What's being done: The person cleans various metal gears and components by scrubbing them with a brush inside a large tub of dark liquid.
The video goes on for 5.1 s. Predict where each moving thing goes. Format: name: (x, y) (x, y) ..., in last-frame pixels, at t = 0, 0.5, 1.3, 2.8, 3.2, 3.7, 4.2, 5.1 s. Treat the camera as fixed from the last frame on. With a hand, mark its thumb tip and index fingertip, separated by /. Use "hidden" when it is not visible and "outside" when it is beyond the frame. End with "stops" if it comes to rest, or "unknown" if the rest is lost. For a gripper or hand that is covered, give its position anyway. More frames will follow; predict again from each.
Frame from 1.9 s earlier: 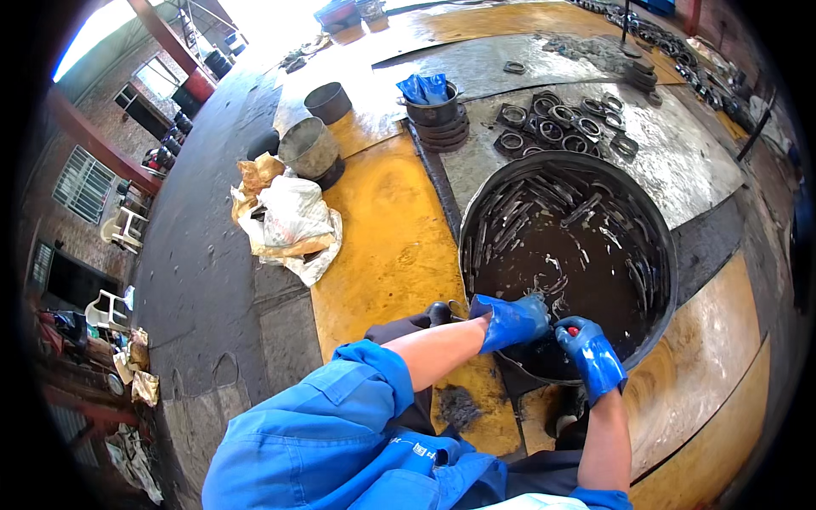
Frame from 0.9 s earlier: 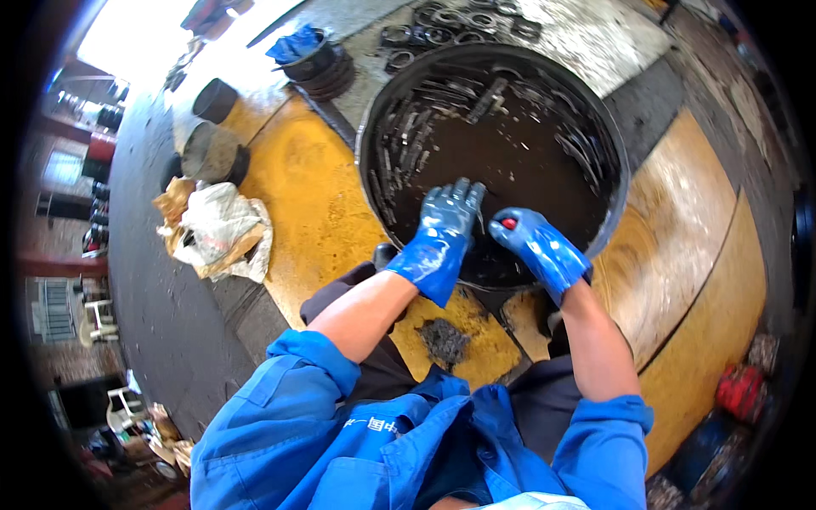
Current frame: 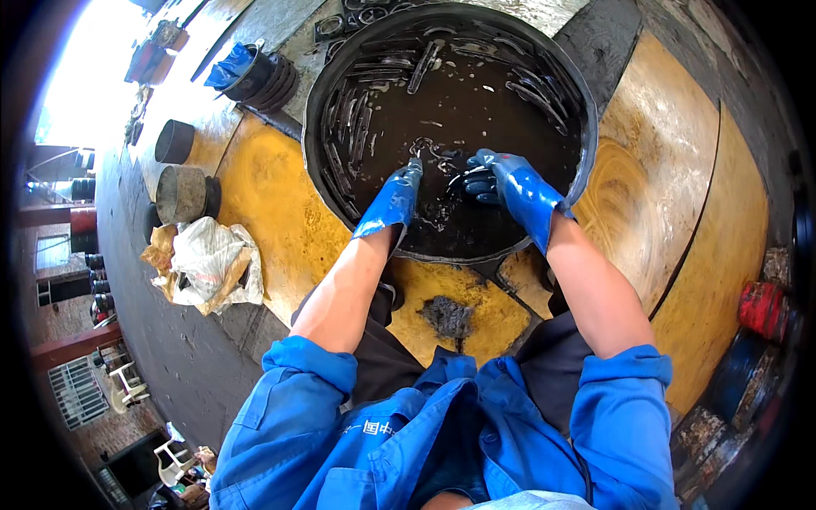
red-handled paint brush: (462, 176) (469, 180) (451, 179) (459, 172) (472, 176) (480, 173) (460, 177) (467, 169)
dark metal flange plate with large round hole: (418, 158) (426, 156) (423, 158) (429, 148) stops
left hand: (416, 162)/(431, 169) (425, 160)/(432, 164) (421, 164)/(425, 165) (433, 161)/(429, 152) (442, 164)/(432, 153) stops
right hand: (481, 154)/(470, 164) (461, 182)/(457, 185) (469, 211)/(452, 203) (478, 194)/(457, 184) (473, 186)/(471, 177) (494, 163)/(484, 170) (467, 175)/(459, 175) (484, 200)/(464, 187)

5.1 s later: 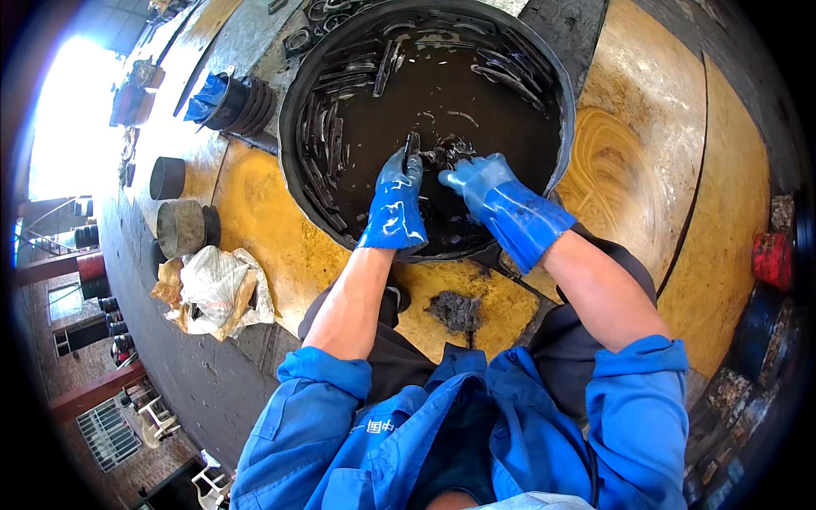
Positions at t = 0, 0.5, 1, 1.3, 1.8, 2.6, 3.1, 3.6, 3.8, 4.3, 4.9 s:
red-handled paint brush: (446, 162) (445, 179) (457, 165) (449, 157) (447, 162) (444, 169) (459, 172) (449, 168) (437, 162) (448, 147) (455, 133)
dark metal flange plate with large round hole: (412, 148) (412, 148) (411, 148) (405, 144) (409, 143) (413, 147) (419, 151) (404, 141) (381, 128) (374, 121) hidden
left hand: (419, 157)/(413, 151) (422, 156)/(420, 154) (415, 155)/(418, 156) (408, 158)/(413, 161) (413, 154)/(418, 157) (420, 155)/(419, 156) (429, 160)/(420, 152) (412, 152)/(411, 147) (384, 145)/(386, 140) (344, 123)/(357, 127) unknown
right hand: (469, 191)/(447, 181) (466, 204)/(446, 196) (457, 178)/(456, 167) (468, 141)/(455, 150) (463, 151)/(453, 160) (460, 191)/(447, 185) (461, 184)/(456, 180) (457, 180)/(451, 171) (457, 161)/(447, 156) (458, 142)/(458, 135) (464, 129)/(463, 123)

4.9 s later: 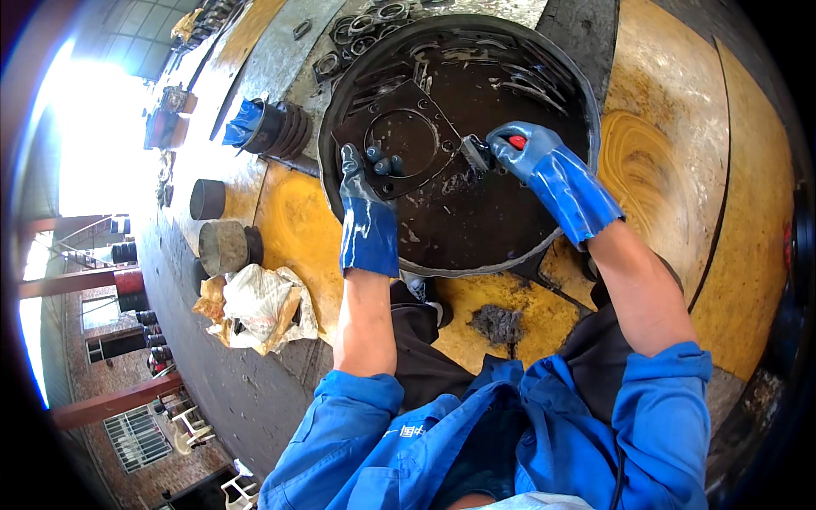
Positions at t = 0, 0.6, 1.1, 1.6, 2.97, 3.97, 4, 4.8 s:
red-handled paint brush: (487, 149) (493, 138) (498, 126) (478, 133) (478, 168) (464, 171) (461, 175) (475, 162)
dark metal flange plate with large round hole: hidden hidden (407, 139) (411, 149) (435, 158) (424, 162) (424, 162) (432, 151)
right hand: (495, 146)/(494, 139) (505, 134)/(503, 128) (512, 123)/(510, 114) (511, 112)/(499, 116) (489, 160)/(485, 156) (478, 182)/(471, 169) (475, 186)/(468, 173) (499, 152)/(493, 146)

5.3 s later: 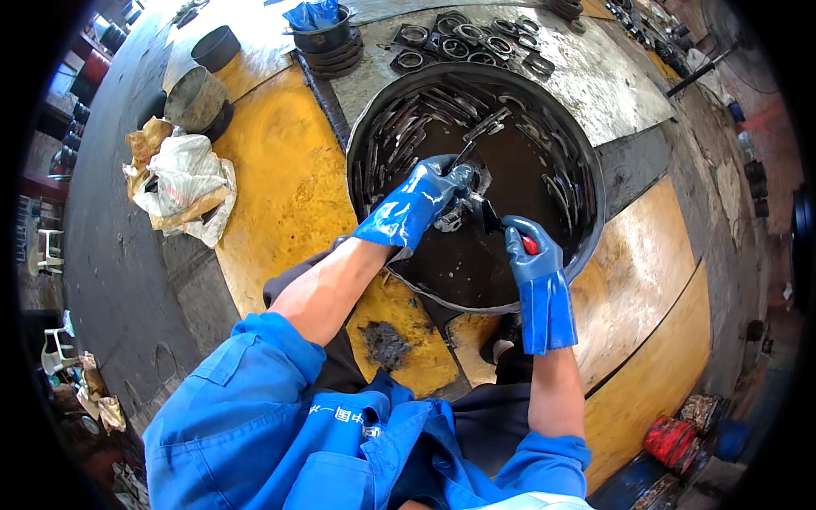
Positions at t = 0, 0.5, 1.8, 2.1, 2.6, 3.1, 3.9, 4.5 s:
red-handled paint brush: (495, 222) (497, 214) (550, 206) (544, 213) (503, 227) (513, 221) (521, 228) (518, 226)
dark metal flange plate with large round hole: (463, 187) (465, 186) (477, 117) (503, 27) (477, 27) (477, 27) hidden hidden
left hand: (470, 170)/(472, 172) (469, 163)/(470, 173) (468, 107)/(464, 111) (466, 69)/(453, 55) (486, 212)/(484, 212) (454, 178)/(440, 145) (402, 169)/(390, 140) (410, 178)/(404, 157)
right hand: (510, 232)/(511, 221) (507, 236)/(509, 224) (552, 227)/(559, 215) (546, 230)/(552, 219) (524, 229)/(522, 221) (515, 218)/(515, 209) (515, 228)/(520, 218) (514, 228)/(518, 218)

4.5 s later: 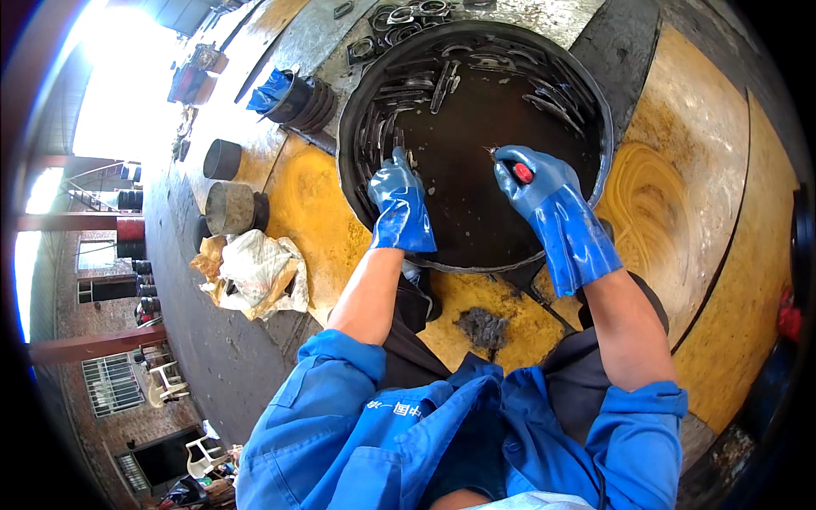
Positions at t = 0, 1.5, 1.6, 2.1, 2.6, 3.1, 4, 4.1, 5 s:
red-handled paint brush: (507, 163) (486, 152) (477, 163) (482, 208) (493, 215) (491, 202) (500, 165) (505, 170) (477, 207)
dark metal flange plate: (398, 143) (448, 154) (444, 165) (441, 184) (447, 181) (430, 169) (446, 171) (448, 170) (463, 168)
left hand: (413, 173)/(397, 159) (442, 175)/(451, 180) (442, 180)/(450, 185) (432, 212)/(422, 200) (452, 194)/(438, 190) (432, 170)/(441, 176) (448, 173)/(448, 175) (451, 170)/(452, 174) (468, 171)/(465, 166)
right hand: (503, 168)/(504, 156) (488, 142)/(488, 145) (478, 153)/(478, 157) (471, 213)/(467, 207) (490, 224)/(483, 217) (492, 213)/(485, 207) (498, 169)/(506, 180) (501, 172)/(510, 180) (487, 220)/(483, 209)

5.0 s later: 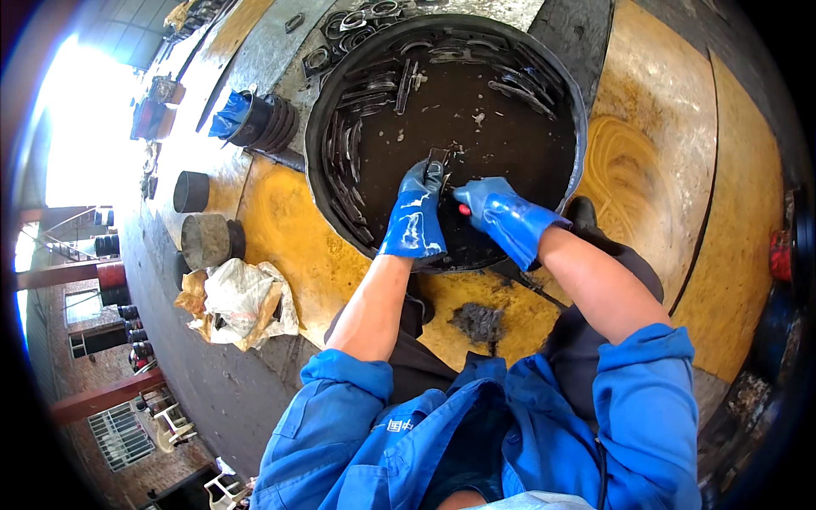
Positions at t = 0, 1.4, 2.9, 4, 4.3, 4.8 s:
red-handled paint brush: (456, 201) (478, 207) (477, 176) (480, 201) (478, 168) (481, 172)
dark metal flange plate: (436, 164) (457, 168) stops
left hand: (443, 166)/(439, 162) (459, 182)/(454, 184) (446, 174)/(440, 163) (458, 188)/(449, 171) (452, 198)/(447, 185) (445, 182)/(444, 173)
right hand: (469, 213)/(462, 203) (482, 208)/(470, 199) (467, 183)/(466, 174) (479, 192)/(465, 184) (472, 181)/(469, 175) (476, 184)/(471, 175)

